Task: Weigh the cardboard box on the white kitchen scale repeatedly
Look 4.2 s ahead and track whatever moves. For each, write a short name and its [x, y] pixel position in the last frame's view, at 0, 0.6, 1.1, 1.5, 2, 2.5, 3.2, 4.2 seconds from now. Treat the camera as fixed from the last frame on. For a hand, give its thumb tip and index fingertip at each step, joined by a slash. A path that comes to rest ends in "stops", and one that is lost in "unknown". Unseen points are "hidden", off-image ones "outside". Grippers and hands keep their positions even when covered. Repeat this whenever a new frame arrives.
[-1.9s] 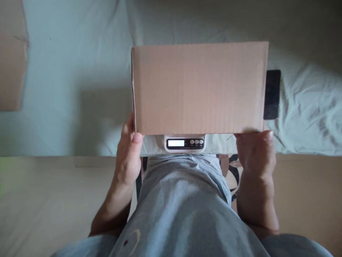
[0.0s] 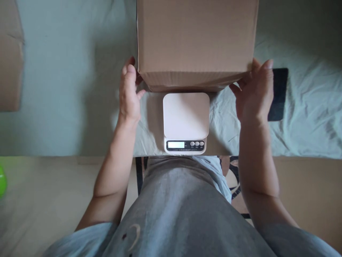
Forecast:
brown cardboard box: [196, 41] [212, 33] [199, 86] [198, 89] [198, 90] [200, 85] [195, 31] [216, 46]
left hand: [122, 70]/[132, 58] [103, 82]/[133, 70] [121, 130]/[136, 108] [125, 130]/[138, 110] [128, 136]/[133, 108] [134, 133]/[135, 105] [137, 64]/[136, 54] [110, 105]/[133, 95]
right hand: [270, 57]/[242, 57] [318, 70]/[259, 75] [277, 130]/[236, 122] [276, 131]/[236, 121] [291, 131]/[255, 104] [274, 131]/[250, 110] [246, 70]/[237, 60] [314, 102]/[273, 81]

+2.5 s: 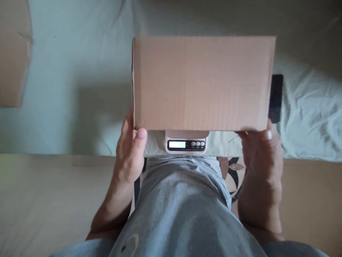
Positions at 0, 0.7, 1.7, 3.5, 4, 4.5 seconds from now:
brown cardboard box: [203, 84] [198, 36] [219, 47] [219, 53] [199, 38] [194, 43]
left hand: [138, 128]/[139, 102] [143, 65]/[141, 56] [117, 99]/[138, 92] [120, 105]/[134, 79] [139, 70]/[139, 67] [136, 74]/[141, 71]
right hand: [273, 128]/[249, 109] [244, 73]/[235, 64] [307, 100]/[270, 81] [313, 109]/[261, 95] [255, 65]/[232, 65] [251, 68]/[230, 66]

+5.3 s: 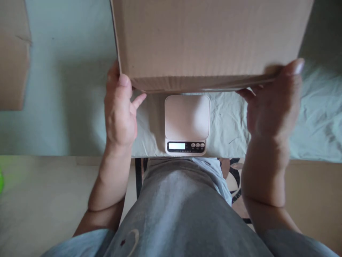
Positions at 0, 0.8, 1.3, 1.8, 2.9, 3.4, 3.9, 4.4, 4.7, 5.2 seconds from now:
brown cardboard box: [211, 40] [202, 96] [202, 96] [213, 69] [193, 46] [192, 42] [210, 57] [202, 93] [202, 97] [202, 96]
left hand: [126, 81]/[131, 70] [139, 141]/[139, 116] [127, 140]/[130, 113] [138, 128]/[140, 96] [135, 76]/[137, 67] [132, 72]/[141, 68] [124, 120]/[132, 91] [135, 140]/[138, 118] [136, 141]/[142, 116] [131, 140]/[137, 111]

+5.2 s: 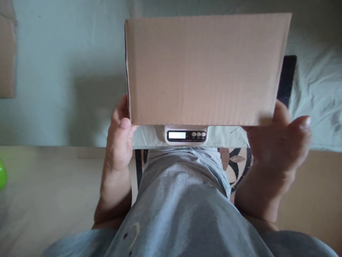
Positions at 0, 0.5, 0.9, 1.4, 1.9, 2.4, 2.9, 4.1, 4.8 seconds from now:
brown cardboard box: [205, 71] [217, 46] [207, 22] [199, 30] [217, 10] [207, 63] [204, 73] [218, 30] [200, 29]
left hand: [127, 122]/[134, 92] [123, 96]/[133, 60] [136, 51]/[133, 26] [128, 54]/[134, 45] [109, 47]/[125, 38] [127, 114]/[142, 95] [126, 121]/[135, 96] [108, 51]/[109, 17] [127, 51]/[135, 41]
right hand: [307, 116]/[268, 91] [325, 86]/[272, 94] [279, 36]/[260, 37] [278, 36]/[250, 40] [331, 25]/[271, 35] [292, 119]/[256, 94] [303, 122]/[255, 97] unknown

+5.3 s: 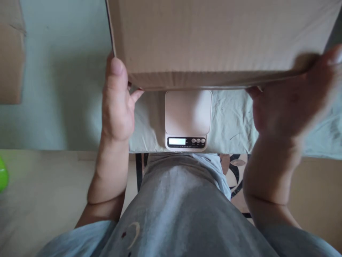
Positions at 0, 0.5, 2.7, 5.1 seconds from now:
brown cardboard box: [221, 39] [205, 83] [198, 31] [202, 82]
left hand: [119, 65]/[132, 48] [130, 128]/[143, 105] [137, 70]/[133, 54] [131, 128]/[138, 103]
right hand: [325, 47]/[281, 53] [278, 127]/[253, 116] [271, 61]/[246, 58] unknown

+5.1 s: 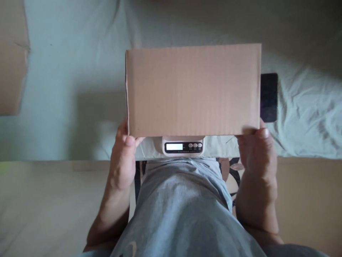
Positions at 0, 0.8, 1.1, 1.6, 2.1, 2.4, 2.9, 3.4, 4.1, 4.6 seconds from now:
brown cardboard box: [193, 91] [187, 40] [187, 44] [187, 44] [192, 38] [191, 85] [196, 93] [196, 91] [200, 35] [190, 45]
left hand: [128, 136]/[135, 111] [136, 75]/[137, 69] [132, 78]/[139, 73] [128, 78]/[140, 76] [117, 106]/[121, 81] [127, 133]/[132, 109] [130, 136]/[139, 113] [128, 143]/[133, 116] [126, 60]/[125, 43] [129, 74]/[136, 69]

